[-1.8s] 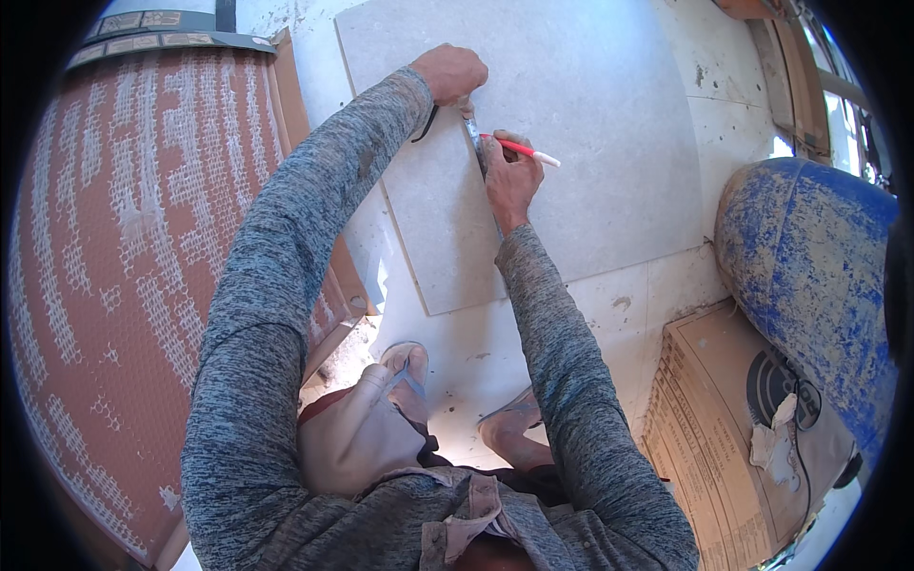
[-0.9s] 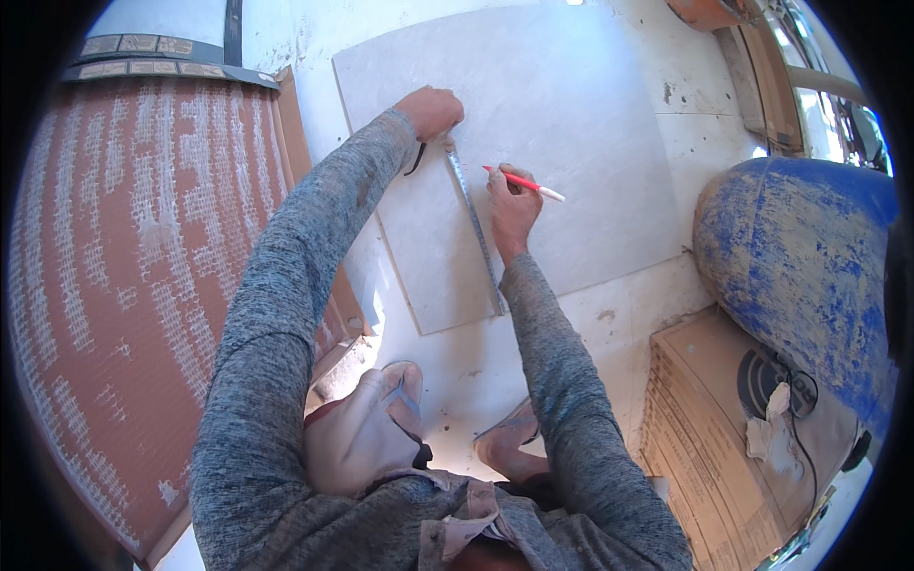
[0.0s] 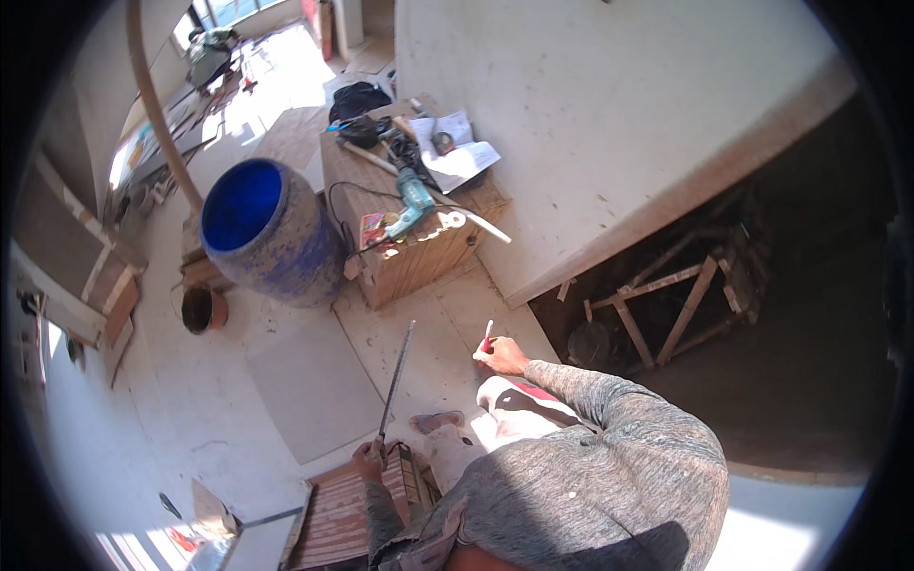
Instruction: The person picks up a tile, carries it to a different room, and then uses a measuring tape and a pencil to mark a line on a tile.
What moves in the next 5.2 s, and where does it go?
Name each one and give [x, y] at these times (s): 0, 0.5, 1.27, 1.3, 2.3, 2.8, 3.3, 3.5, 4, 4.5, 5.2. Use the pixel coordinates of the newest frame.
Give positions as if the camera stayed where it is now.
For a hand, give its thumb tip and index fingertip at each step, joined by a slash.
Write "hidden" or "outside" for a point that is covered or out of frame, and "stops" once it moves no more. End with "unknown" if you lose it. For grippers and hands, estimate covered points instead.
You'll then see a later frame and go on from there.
metal tape measure: [391, 391] [564, 327] [679, 230] [677, 227] [631, 116] [593, 77] [571, 36] [578, 24] [604, 19] [605, 15] [600, 20]
red marking pen with white cap: [487, 338] [627, 335] [694, 229] [691, 224] [644, 116] [604, 81] [567, 25] [563, 3] outside outside outside
left hand: [377, 437]/[380, 447] [520, 360]/[514, 369] [646, 256]/[645, 266] [647, 254]/[645, 263] [629, 145]/[624, 153] [597, 111]/[593, 117] [599, 79]/[598, 84] [626, 91]/[629, 96] [676, 96]/[682, 104] [677, 76]/[684, 87] [667, 71]/[675, 84]
right hand: [475, 356]/[480, 358] [613, 332]/[610, 341] [685, 232]/[681, 233] [685, 227]/[681, 227] [642, 121]/[642, 127] [600, 81]/[599, 82] [567, 25]/[566, 28] [563, 1]/[561, 4] outside outside outside

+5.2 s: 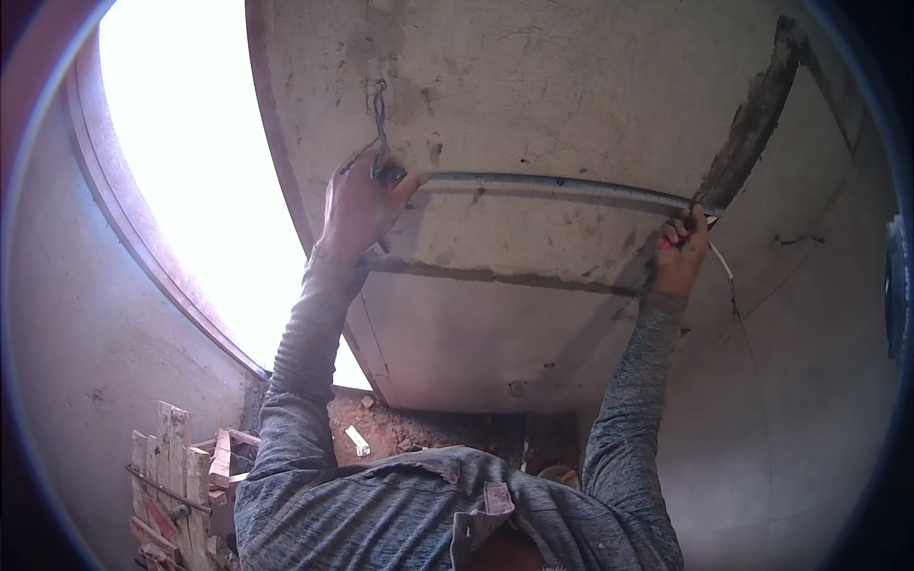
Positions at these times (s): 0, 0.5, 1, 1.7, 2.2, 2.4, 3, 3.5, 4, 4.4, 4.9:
metal tape measure: [543, 181] [518, 166] [514, 148] [517, 149] [519, 149] [519, 149] [515, 148] [524, 149] [526, 148] [491, 144] [484, 142]
red marking pen with white cap: [681, 237] [684, 232] [690, 230] [691, 231] [694, 235] [698, 233] [696, 233] [701, 234] [699, 249] [577, 173] [493, 178]
left hand: [419, 179]/[395, 169] [354, 170]/[334, 167] [358, 139]/[333, 139] [364, 135]/[336, 133] [365, 137]/[339, 135] stops
right hand: [697, 206]/[697, 211] [699, 205]/[698, 210] [699, 209]/[698, 208] [694, 218]/[699, 206] [704, 208]/[701, 211] [707, 209]/[705, 210] [706, 209]/[703, 208] [712, 213]/[707, 212] [716, 221]/[709, 223] [546, 173]/[543, 184] [462, 174]/[458, 177]

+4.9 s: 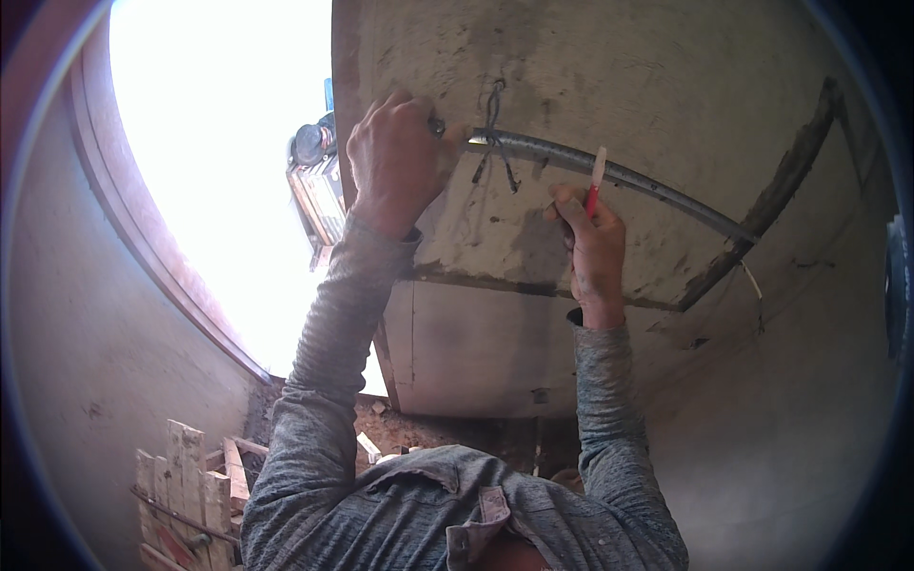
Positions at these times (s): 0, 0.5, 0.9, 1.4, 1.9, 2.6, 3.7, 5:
red marking pen with white cap: [591, 200] [600, 199] [551, 190] [512, 182] stops
right hand: [563, 193]/[552, 193] [609, 170]/[569, 168] [534, 172]/[514, 184] [501, 151]/[478, 167] [496, 154]/[481, 173] [491, 157]/[473, 169] [494, 155]/[467, 163] [497, 154]/[479, 167]

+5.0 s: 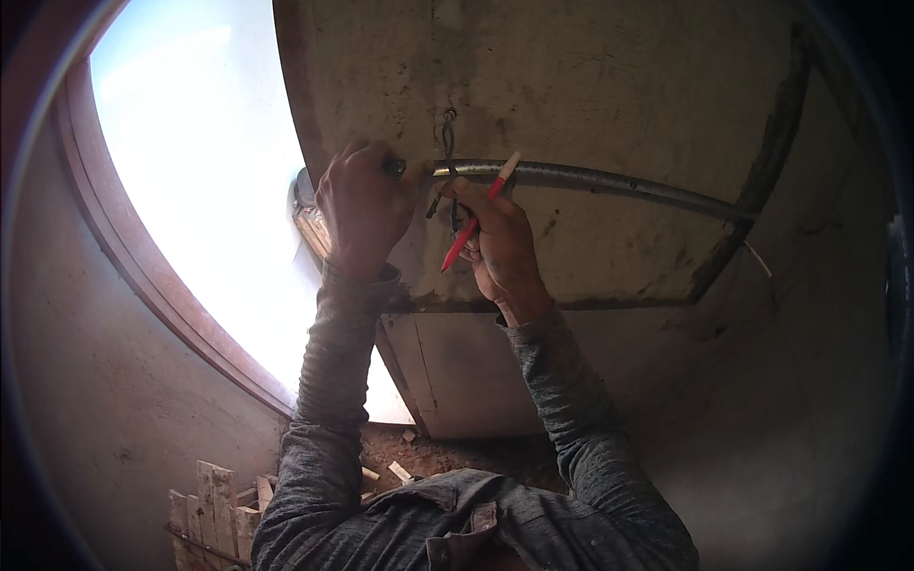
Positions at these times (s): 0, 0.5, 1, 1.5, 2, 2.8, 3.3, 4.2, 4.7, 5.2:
red marking pen with white cap: [481, 211] [482, 212] [483, 213] [564, 204] [569, 213] [598, 240] [610, 243] [600, 241] stops
right hand: [461, 182]/[447, 198] [463, 182]/[452, 197] [470, 182]/[449, 194] [558, 175]/[529, 185] [553, 192]/[537, 190] [587, 220]/[572, 213] [601, 223]/[586, 216] [592, 221]/[576, 217] [592, 224]/[577, 220] [594, 228]/[579, 223]

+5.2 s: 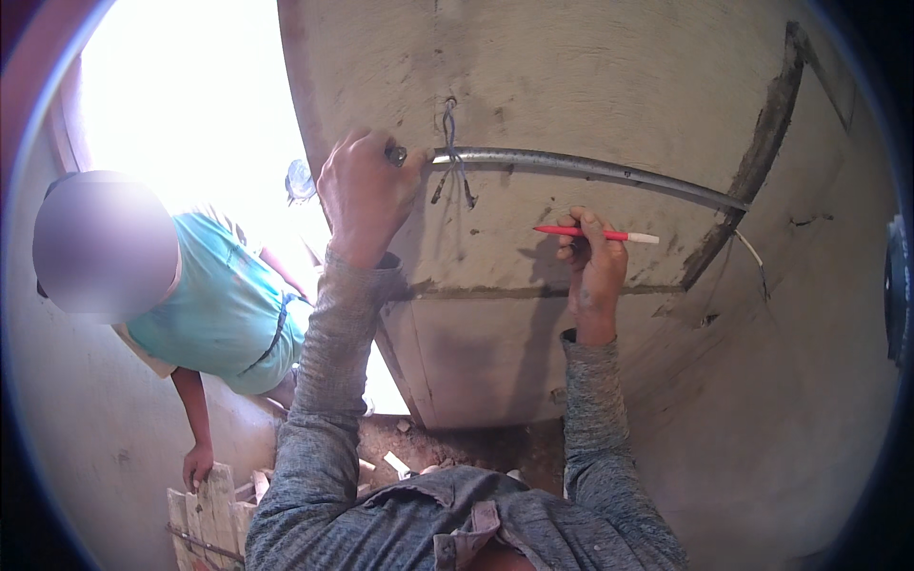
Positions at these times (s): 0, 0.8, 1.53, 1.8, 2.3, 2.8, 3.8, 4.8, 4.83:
metal tape measure: [568, 164] [472, 346] [364, 423] [293, 394] [244, 339] [267, 264] [386, 201] [431, 244] [432, 245]
red marking pen with white cap: [596, 234] [560, 349] [401, 392] [295, 365] [239, 300] [283, 212] [426, 176] [469, 232] [470, 234]
left hand: [424, 157]/[391, 155] [350, 386]/[337, 390] [265, 501]/[263, 503] [216, 490]/[215, 493] [197, 457]/[198, 464] [235, 356]/[237, 362] [324, 227]/[316, 236] [397, 243]/[390, 246] [398, 245]/[391, 247]
right hand: [590, 215]/[574, 210] [553, 336]/[538, 328] [385, 399]/[375, 396] [285, 371]/[277, 369] [228, 307]/[227, 313] [274, 210]/[275, 217] [419, 173]/[419, 179] [466, 230]/[465, 233] [467, 232]/[467, 235]

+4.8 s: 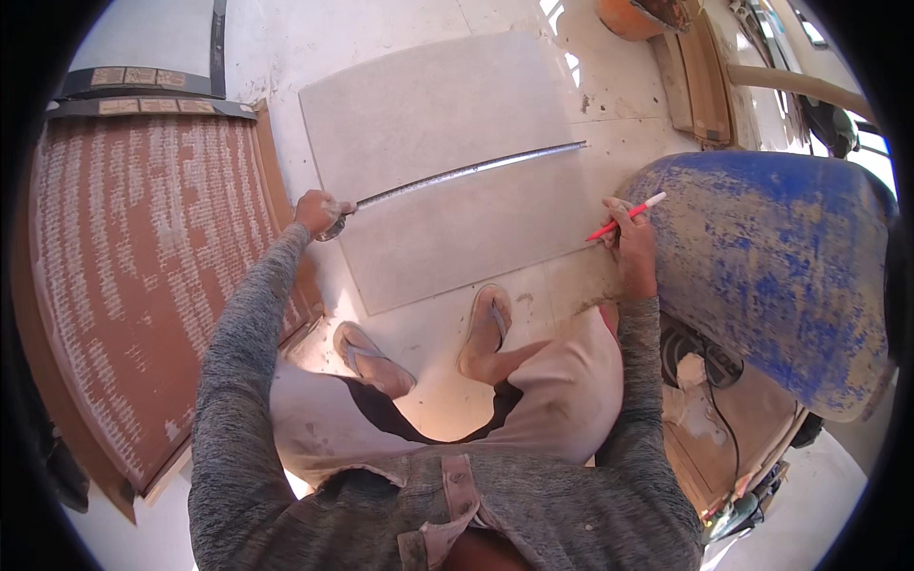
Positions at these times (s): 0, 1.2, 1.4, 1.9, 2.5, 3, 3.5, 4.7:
metal tape measure: [457, 173] [440, 176] [438, 177] [434, 177] [433, 177] [426, 180] [414, 183] [410, 185]
red marking pen with white cap: [626, 217] [544, 179] [538, 177] [516, 163] [453, 136] [423, 153] [415, 158] [413, 158]
left hand: [354, 206]/[334, 219] [349, 208]/[325, 212] [346, 211]/[323, 217] [345, 209]/[326, 215] [341, 211]/[324, 211] stops
right hand: [616, 201]/[607, 203] [529, 169]/[522, 171] [522, 169]/[516, 170] [494, 167]/[492, 164] [435, 153]/[436, 148] [409, 169]/[409, 167] [402, 173]/[404, 172] [399, 172]/[400, 172]

